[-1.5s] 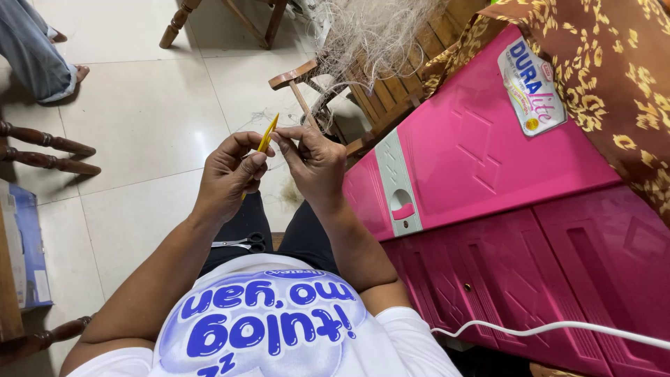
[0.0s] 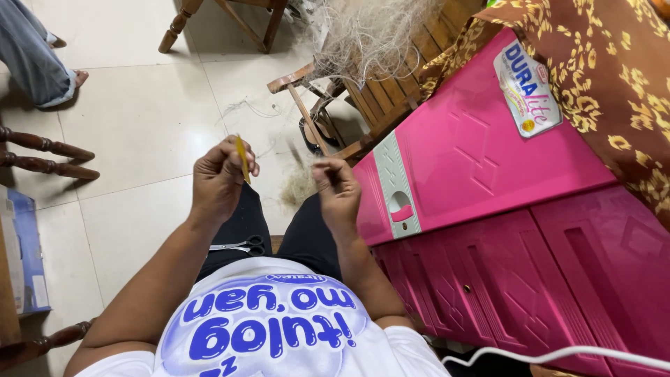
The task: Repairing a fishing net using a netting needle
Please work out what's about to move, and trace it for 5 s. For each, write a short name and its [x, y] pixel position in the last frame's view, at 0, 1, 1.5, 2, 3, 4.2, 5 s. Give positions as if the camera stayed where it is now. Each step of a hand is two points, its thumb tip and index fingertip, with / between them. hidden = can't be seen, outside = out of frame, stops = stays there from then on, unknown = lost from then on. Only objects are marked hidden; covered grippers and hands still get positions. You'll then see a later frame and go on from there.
yellow netting needle: [243, 159] [354, 158] [359, 149] [285, 170] [290, 188] [305, 186] [299, 190]
translucent nylon fishing net: [262, 147] [257, 151] [254, 150] [253, 164] [255, 171] [264, 165] [268, 167]
left hand: [237, 154]/[243, 161] [252, 162]/[255, 160] [245, 157]/[248, 155] [251, 159]/[254, 157] [244, 142]/[249, 138] [242, 134]/[222, 129] [247, 114]/[263, 118]
right hand: [311, 167]/[314, 161] [392, 146]/[366, 154] [358, 149]/[340, 149] [259, 166]/[260, 154] [273, 179]/[273, 181] [289, 174]/[288, 176] [282, 181]/[282, 183]

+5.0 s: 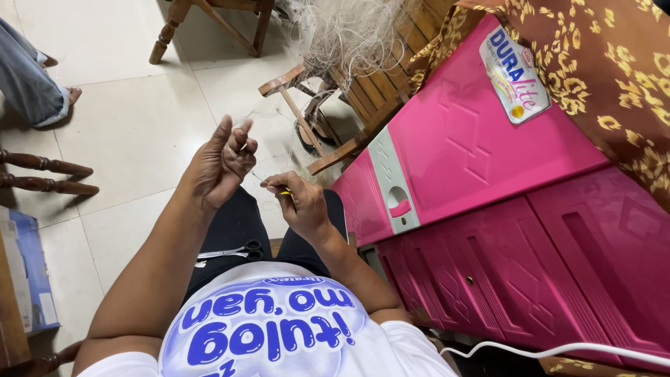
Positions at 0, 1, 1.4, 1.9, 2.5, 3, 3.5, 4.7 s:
yellow netting needle: [287, 193] [284, 175] [291, 176] [305, 167] [308, 128] [328, 129] [299, 152] [273, 179]
translucent nylon fishing net: [254, 172] [252, 162] [249, 169] [247, 166] [245, 136] [231, 135] [236, 157] [233, 140]
left hand: [229, 120]/[247, 122] [181, 99]/[189, 112] [183, 112]/[195, 116] [183, 124]/[193, 117] [192, 132]/[206, 130] [168, 127]/[185, 124] [190, 131]/[207, 126] [239, 145]/[233, 133]
right hand: [268, 185]/[268, 187] [274, 172]/[275, 174] [275, 179]/[280, 180] [284, 166]/[284, 171] [286, 118]/[287, 123] [305, 116]/[306, 124] [260, 144]/[263, 142] [248, 153]/[247, 150]

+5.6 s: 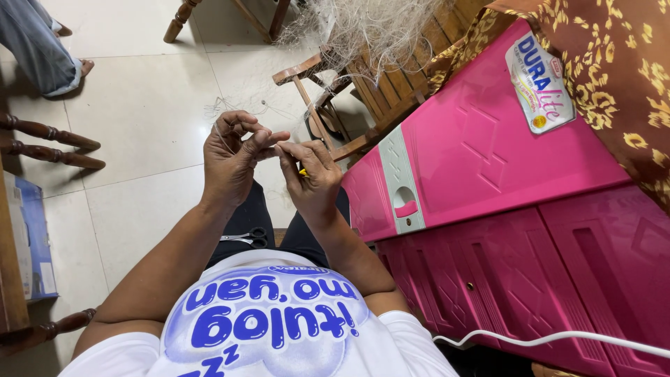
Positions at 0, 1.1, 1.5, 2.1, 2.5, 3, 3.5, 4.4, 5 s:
yellow netting needle: [304, 172] [321, 92] [315, 94] [303, 120] [302, 130] [240, 204] [283, 187] [290, 173] [292, 168]
left hand: [264, 130]/[254, 120] [263, 136]/[255, 131] [268, 139]/[261, 135] [265, 140]/[255, 139] [270, 144]/[257, 145] [267, 137]/[252, 138] [261, 135]/[247, 132] [264, 135]/[251, 130] [267, 136]/[254, 135]
right hand: [276, 148]/[277, 145] [296, 102]/[289, 118] [290, 111]/[289, 123] [275, 156]/[268, 156] [274, 154]/[260, 161] [219, 241]/[211, 238] [283, 173]/[291, 154] [283, 159]/[295, 137] [284, 156]/[297, 134]

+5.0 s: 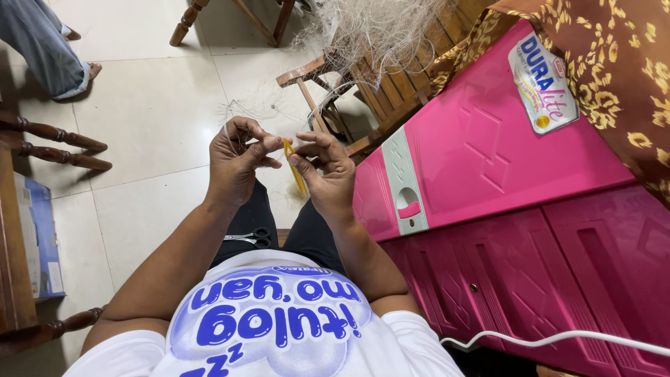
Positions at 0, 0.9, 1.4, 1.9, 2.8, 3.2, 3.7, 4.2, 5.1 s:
yellow netting needle: [295, 169] [342, 188] [355, 174] [326, 192] [320, 195] [320, 191] [316, 195] [318, 195] [291, 198]
translucent nylon fishing net: [253, 121] [249, 123] [249, 123] [254, 127] [258, 131] [262, 132] [254, 130] stops
left hand: [271, 137]/[258, 135] [271, 138]/[252, 136] [268, 139]/[250, 138] [274, 144]/[258, 147] [283, 151]/[261, 146] [284, 150]/[264, 150] [271, 155]/[266, 139] [254, 164]/[251, 136] [274, 167]/[256, 150]
right hand: [287, 157]/[300, 135] [354, 212]/[357, 206] [342, 169]/[342, 154] [291, 185]/[287, 182] [283, 183]/[278, 181] [284, 184]/[280, 179] [281, 189]/[273, 184] [284, 190]/[276, 185] [255, 194]/[245, 186]

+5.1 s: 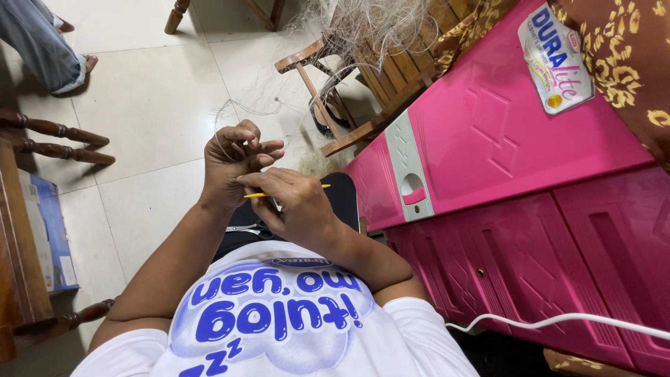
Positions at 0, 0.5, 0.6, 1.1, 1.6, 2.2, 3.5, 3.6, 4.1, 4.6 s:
yellow netting needle: [286, 191] [310, 165] [331, 143] [320, 130] [304, 135] [286, 146] [294, 197] [298, 183] [282, 145] [290, 154]
left hand: [270, 158]/[251, 141] [246, 134]/[255, 128] [246, 133]/[255, 127] [249, 135]/[259, 130] [252, 137]/[262, 133] [270, 139]/[276, 136] [275, 150]/[251, 130] [269, 148]/[245, 124] [263, 141]/[253, 128] [229, 135]/[252, 129]
right hand: [249, 188]/[238, 181] [307, 162]/[279, 136] [317, 150]/[290, 134] [302, 127]/[284, 128] [286, 136]/[285, 136] [271, 158]/[261, 157] [271, 192]/[259, 174] [288, 188]/[265, 165] [279, 154]/[285, 139] [276, 153]/[282, 143]

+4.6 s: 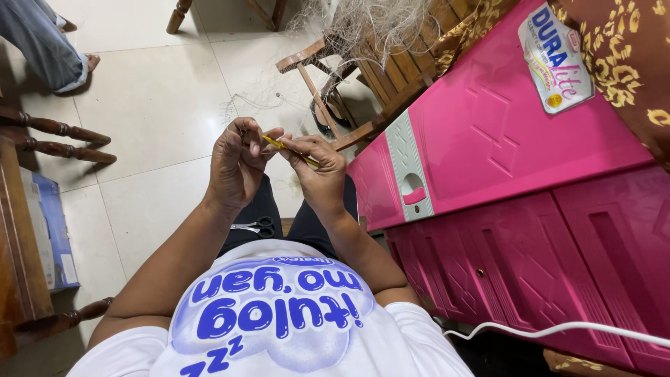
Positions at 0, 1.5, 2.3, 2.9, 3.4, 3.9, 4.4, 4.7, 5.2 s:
yellow netting needle: [291, 152] [263, 198] [305, 196] [301, 168] [300, 168] [304, 169] [306, 168] [312, 178] [336, 154]
left hand: [231, 132]/[254, 126] [263, 150]/[259, 134] [260, 135]/[256, 133] [274, 139]/[269, 136] [282, 145]/[278, 143] [253, 126]/[265, 126] [252, 126]/[261, 127] [259, 130]/[267, 133] [258, 127]/[264, 129]
right hand: [278, 151]/[284, 141] [260, 234]/[255, 240] [308, 202]/[305, 195] [280, 158]/[280, 151] [279, 155]/[282, 149] [287, 161]/[289, 152] [281, 160]/[278, 158] [286, 170]/[282, 166] [307, 144]/[304, 142]

